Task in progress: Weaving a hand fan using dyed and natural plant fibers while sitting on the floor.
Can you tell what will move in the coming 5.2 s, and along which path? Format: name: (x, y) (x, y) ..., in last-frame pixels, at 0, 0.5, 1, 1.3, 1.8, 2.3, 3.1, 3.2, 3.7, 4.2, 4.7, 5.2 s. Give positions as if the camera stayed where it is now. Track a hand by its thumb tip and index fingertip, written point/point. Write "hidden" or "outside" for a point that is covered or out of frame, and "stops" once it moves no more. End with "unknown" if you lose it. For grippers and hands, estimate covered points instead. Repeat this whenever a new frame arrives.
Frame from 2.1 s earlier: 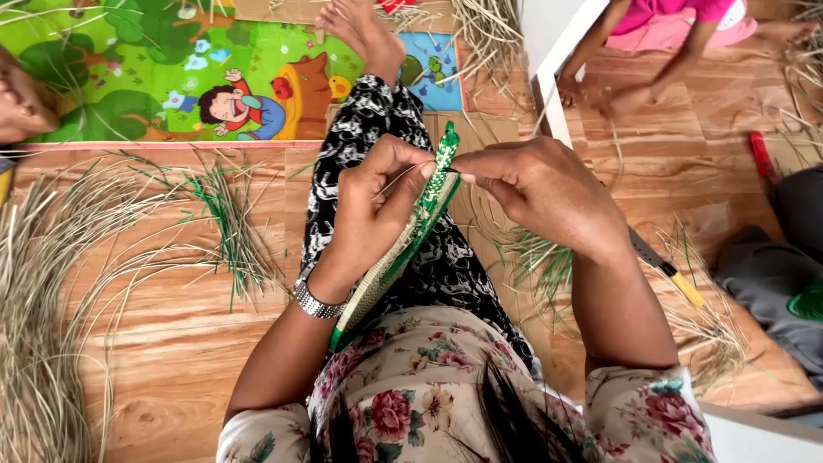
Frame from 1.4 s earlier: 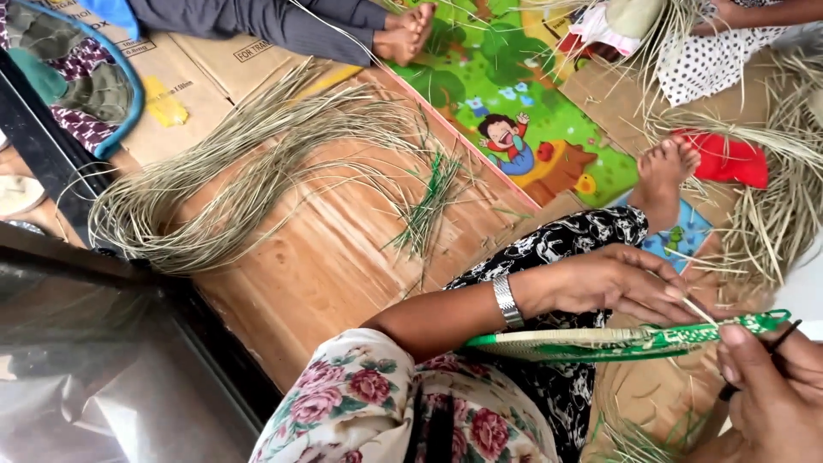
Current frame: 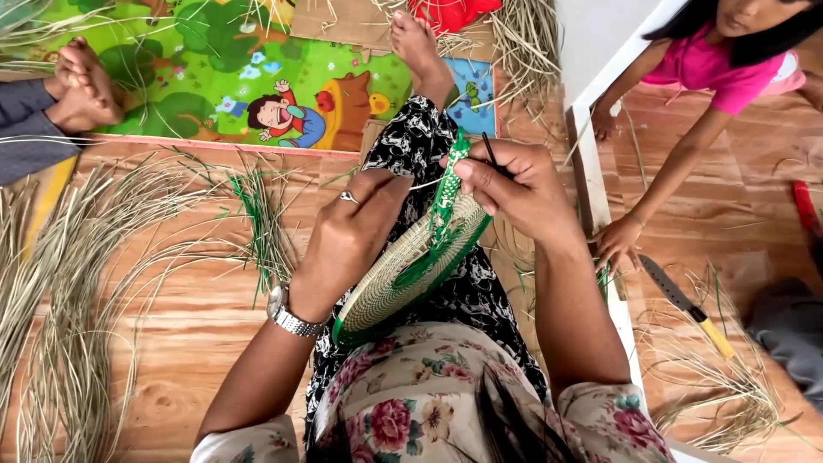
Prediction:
green and cream woven hand fan: (414, 266) (402, 281) (376, 279) (400, 275) (400, 269) (403, 267) (404, 269) (405, 269) (409, 268) (405, 265) (397, 266) (398, 264)
thin black weaving awl: (491, 156) (482, 199) (457, 190) (469, 168) (472, 165) (471, 167) (465, 168) (467, 168) (467, 172) (466, 171) (466, 185) (465, 189)
natural fiber weaving strand: (426, 185) (397, 196) (379, 211) (406, 197) (413, 185) (417, 189) (416, 195) (416, 195) (420, 192) (413, 184) (409, 180) (418, 198)
left hand: (401, 191)/(412, 184) (381, 194)/(378, 178) (379, 215)/(373, 207) (415, 206)/(402, 188) (426, 185)/(407, 178) (433, 185)/(412, 182) (430, 186)/(412, 190) (429, 186)/(409, 192) (430, 186)/(415, 189) (429, 185)/(415, 177) (429, 185)/(419, 175) (431, 194)/(428, 189)
right hand: (464, 164)/(466, 185) (457, 184)/(455, 189) (434, 185)/(429, 184) (446, 172)/(450, 190) (448, 168)/(447, 185) (447, 170)/(449, 188) (443, 170)/(443, 185) (444, 170)/(444, 186) (445, 172)/(443, 187) (445, 172)/(438, 186) (442, 187)/(444, 175) (446, 189)/(444, 194)

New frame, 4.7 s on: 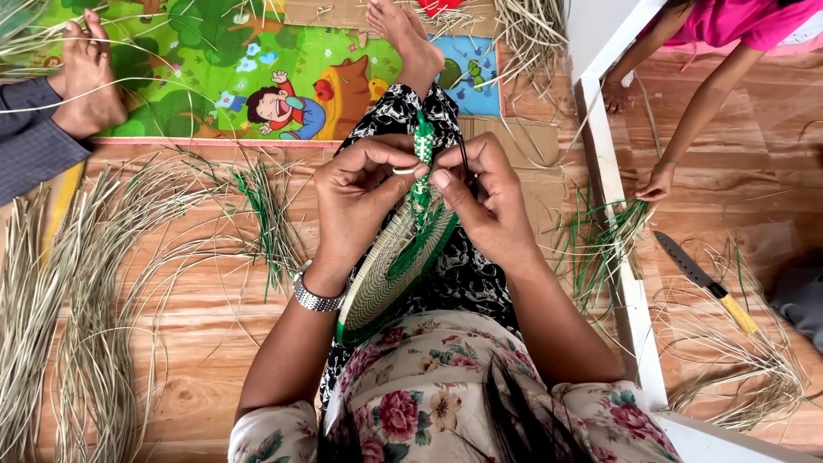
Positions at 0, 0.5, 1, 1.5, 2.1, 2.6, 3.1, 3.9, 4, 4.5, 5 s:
thin black weaving awl: (467, 170) (465, 175) (469, 179) (475, 181) (480, 177) (486, 174) (479, 179) (507, 177) (502, 181) (510, 184) (512, 184)
natural fiber weaving strand: (405, 170) (415, 189) (413, 174) (412, 173) (448, 175) (455, 177) (447, 184) (462, 179) (466, 178) (494, 191) (495, 191)
left hand: (427, 173)/(415, 164) (430, 183)/(425, 178) (424, 180)/(425, 176) (424, 177)/(425, 173) (431, 179)/(426, 173) (428, 180)/(428, 180) (430, 203)/(420, 191) (412, 184)/(431, 167) (406, 181)/(434, 165) (448, 212)/(436, 180) (440, 198)/(436, 203)
right hand: (441, 174)/(442, 161) (445, 177)/(444, 181) (442, 180)/(452, 172) (441, 185)/(458, 174) (463, 172)/(467, 178) (459, 172)/(467, 174) (458, 179)/(466, 180) (491, 163)/(496, 170) (495, 163)/(491, 162) (460, 193)/(469, 186) (462, 188)/(474, 185)

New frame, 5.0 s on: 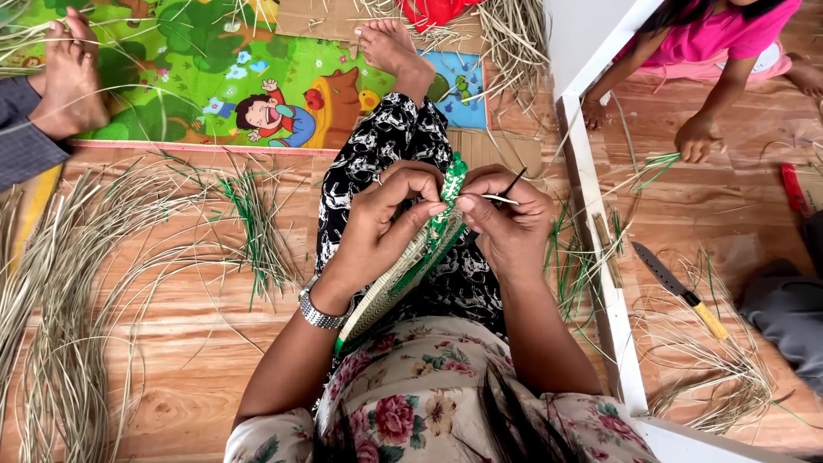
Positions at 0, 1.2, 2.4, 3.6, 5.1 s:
green and cream woven hand fan: (405, 271) (402, 262) (444, 249) (411, 231) (427, 257)
thin black weaving awl: (507, 192) (525, 200) (493, 181) (509, 193) (518, 193)
natural fiber weaving strand: (490, 198) (459, 192) (446, 173) (468, 162) (513, 226)
left hand: (440, 203)/(435, 208) (421, 194)/(419, 161) (461, 180)/(470, 164) (482, 191)/(489, 186) (516, 205)/(494, 186)
right hand: (459, 195)/(470, 192) (487, 193)/(495, 201) (504, 192)/(487, 175) (531, 206)/(507, 191) (535, 207)/(502, 188)

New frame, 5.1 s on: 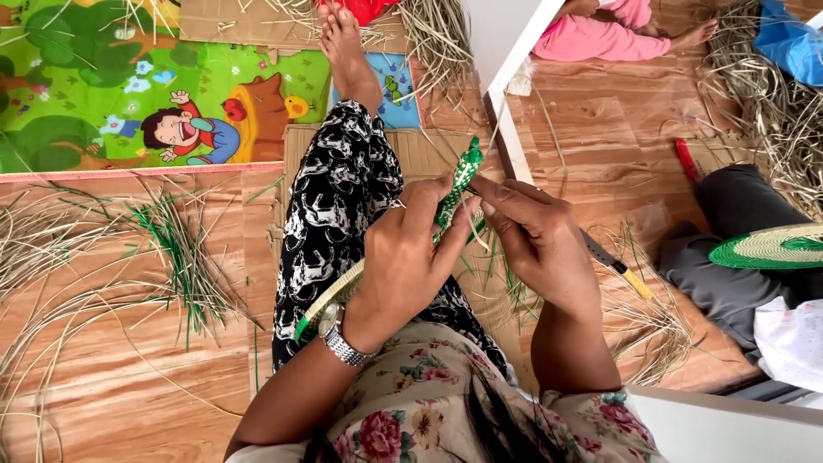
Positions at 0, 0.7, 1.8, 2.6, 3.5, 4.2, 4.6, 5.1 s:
green and cream woven hand fan: (392, 264) (419, 255) (391, 281) (389, 277) (408, 260) (408, 260) (414, 255) (422, 245)
thin black weaving awl: (473, 192) hidden hidden (460, 213) (450, 202) (442, 207) (440, 218) hidden
natural fiber weaving strand: (473, 224) (421, 184) (409, 195) hidden (411, 201) hidden hidden (411, 201)
left hand: (474, 203)/(451, 186) (441, 181)/(445, 180) (422, 203)/(421, 197) (412, 227)/(425, 184) (416, 207)/(422, 203) (405, 199)/(406, 203) (415, 201)/(415, 203) (419, 197)/(415, 197)
right hand: (490, 203)/(458, 187) (513, 195)/(464, 182) (489, 203)/(458, 178) (434, 229)/(447, 224) (416, 219)/(428, 218) (406, 222)/(415, 215) (424, 221)/(415, 208) (479, 213)/(443, 198)

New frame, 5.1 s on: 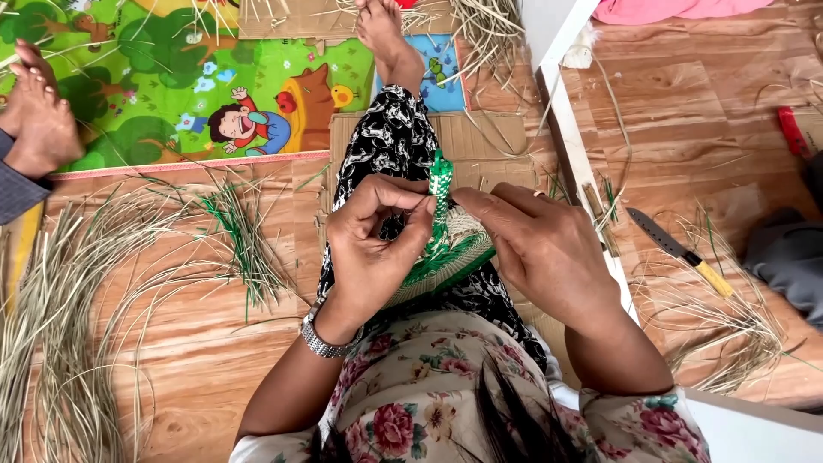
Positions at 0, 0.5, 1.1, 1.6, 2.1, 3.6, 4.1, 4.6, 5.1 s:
green and cream woven hand fan: (433, 252) (447, 256) (452, 259) (460, 257) (465, 256) (471, 258) (466, 256) (470, 265) (466, 267)
thin black weaving awl: hidden hidden (478, 218) hidden hidden hidden hidden hidden (513, 230)
natural fiber weaving strand: (420, 206) (443, 213) (439, 221) hidden hidden hidden hidden hidden hidden
left hand: (430, 201)/(424, 202) (448, 230)/(442, 223) (449, 231)/(442, 229) (453, 230)/(450, 234) (449, 238)/(448, 238) (451, 252)/(452, 243) (455, 252)/(447, 241) (463, 253)/(460, 247) (460, 251)/(462, 235)
right hand: (498, 216)/(456, 202) (515, 241)/(479, 201) (516, 236)/(481, 214) (504, 218)/(477, 218) (506, 219)/(472, 220) (503, 235)/(482, 221) (498, 230)/(477, 220) (481, 245)/(488, 238) (471, 243)/(490, 217)

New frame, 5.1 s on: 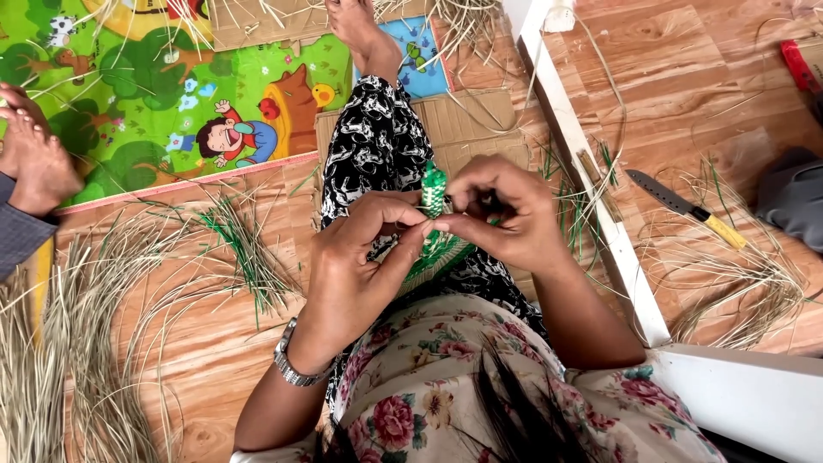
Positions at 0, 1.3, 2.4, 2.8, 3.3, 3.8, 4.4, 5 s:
thin black weaving awl: (481, 206) (459, 204) hidden hidden hidden hidden hidden hidden
left hand: (423, 235)/(420, 219) (422, 217)/(418, 215) (427, 217)/(417, 219) (415, 233)/(411, 225) (420, 241)/(410, 229) (415, 243)/(408, 234) (420, 236)/(409, 234) (419, 226)/(408, 224)
right hand: (441, 224)/(454, 195) (480, 211)/(455, 199) (502, 221)/(455, 198) (487, 215)/(455, 200) (477, 219)/(449, 204) (480, 218)/(446, 206) (486, 220)/(451, 211) (492, 206)/(448, 204)

